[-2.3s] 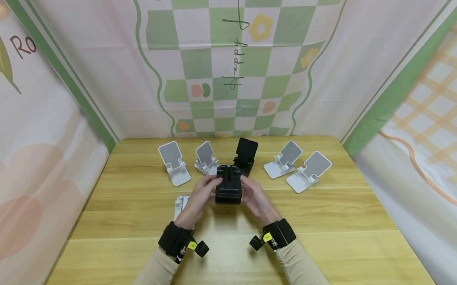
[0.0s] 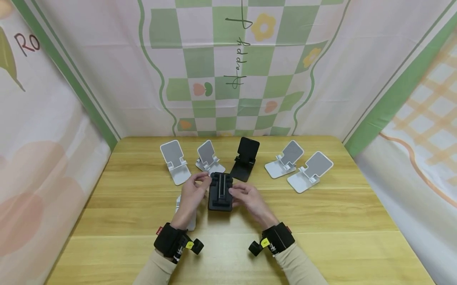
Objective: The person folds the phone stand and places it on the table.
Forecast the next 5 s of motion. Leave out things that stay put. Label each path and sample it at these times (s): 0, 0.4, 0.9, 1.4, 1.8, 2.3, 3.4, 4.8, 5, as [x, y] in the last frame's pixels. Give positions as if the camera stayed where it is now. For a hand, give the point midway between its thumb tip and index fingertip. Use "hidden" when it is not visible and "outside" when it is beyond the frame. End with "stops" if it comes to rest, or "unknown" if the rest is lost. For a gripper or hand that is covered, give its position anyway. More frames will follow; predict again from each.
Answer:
black phone stand: [221, 192] [211, 203] [210, 209] [214, 214] stops
white phone stand with gray pad: [175, 162] [175, 162] [175, 162] [175, 162] [175, 162] [175, 162] [176, 162] [197, 165] [204, 170]
left hand: [216, 177] [202, 170] [188, 164] [178, 157] [168, 151] [166, 149] [175, 152] [196, 153] [203, 159]
right hand: [236, 191] [229, 201] [226, 206] [226, 207] [227, 209] [229, 210] [236, 204] [239, 189] [239, 185]

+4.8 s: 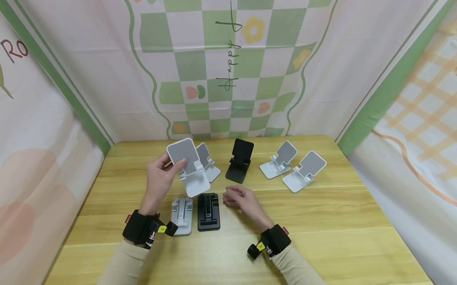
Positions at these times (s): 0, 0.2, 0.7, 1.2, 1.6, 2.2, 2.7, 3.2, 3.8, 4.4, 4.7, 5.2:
white phone stand with gray pad: [189, 167] [196, 173] [211, 184] [218, 191] [218, 192] [218, 193] [216, 197] [215, 197] [215, 197] [215, 197] [215, 198] [220, 196]
left hand: [190, 156] [197, 161] [214, 171] [223, 177] [227, 181] [228, 182] [227, 180] [226, 180] [226, 180] [224, 177] [227, 180] [229, 182]
right hand: [234, 190] [234, 187] [231, 187] [230, 193] [230, 193] [230, 193] [227, 195] [227, 195] [227, 196] [227, 195] [227, 195] [229, 191]

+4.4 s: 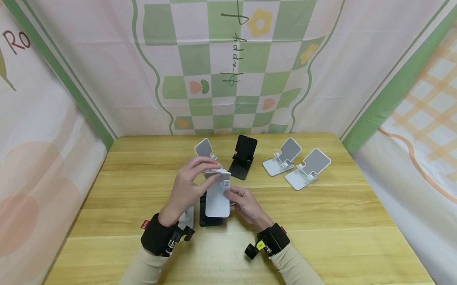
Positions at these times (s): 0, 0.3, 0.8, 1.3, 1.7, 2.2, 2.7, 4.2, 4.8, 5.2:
white phone stand with gray pad: [218, 194] [218, 195] [223, 193] [227, 190] [227, 188] [226, 187] [226, 187] [225, 190] stops
left hand: [227, 174] [230, 177] [232, 179] [234, 187] [233, 193] [233, 197] [235, 200] [224, 183] stops
right hand: [230, 192] [229, 192] [232, 188] [236, 184] [237, 183] [238, 182] [238, 182] [239, 184] stops

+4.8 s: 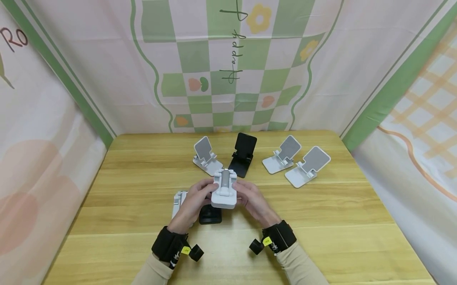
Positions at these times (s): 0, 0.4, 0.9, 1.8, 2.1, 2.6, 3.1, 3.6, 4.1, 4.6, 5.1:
white phone stand with gray pad: [225, 188] [224, 189] [222, 189] [231, 199] [234, 202] [235, 204] stops
left hand: [223, 183] [224, 184] [224, 184] [219, 180] [218, 180] [217, 180] [218, 182] [214, 176] [202, 156] [204, 145] [209, 148]
right hand: [238, 184] [237, 185] [236, 187] [244, 192] [246, 196] [246, 199] [248, 200] [249, 200] [252, 194] stops

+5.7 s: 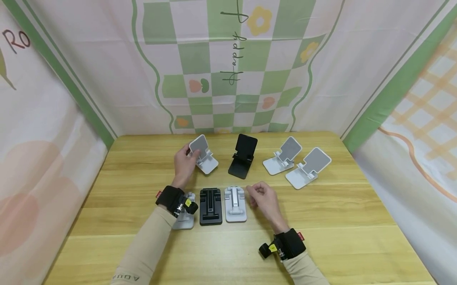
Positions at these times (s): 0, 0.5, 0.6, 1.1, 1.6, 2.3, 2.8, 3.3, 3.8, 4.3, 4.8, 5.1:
white phone stand with gray pad: [204, 154] [207, 158] [210, 161] [222, 175] [224, 180] [227, 185] [226, 186] [226, 187] [225, 190] stops
left hand: [204, 147] [208, 148] [210, 150] [224, 162] [229, 167] [233, 172] [236, 178] [235, 178] [234, 175] [233, 175] [233, 174] [234, 171]
right hand: [257, 189] [253, 181] [253, 180] [249, 178] [243, 180] [241, 182] [240, 183] stops

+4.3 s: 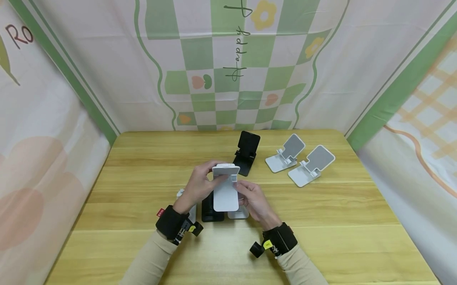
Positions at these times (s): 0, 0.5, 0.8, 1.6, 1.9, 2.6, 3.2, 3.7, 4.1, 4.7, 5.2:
left hand: [235, 172] [236, 170] [236, 168] [233, 170] [234, 173] [238, 186] [241, 192] [236, 183] [226, 172] [231, 179] [231, 178]
right hand: [239, 184] [239, 184] [240, 182] [240, 182] [241, 181] [245, 179] stops

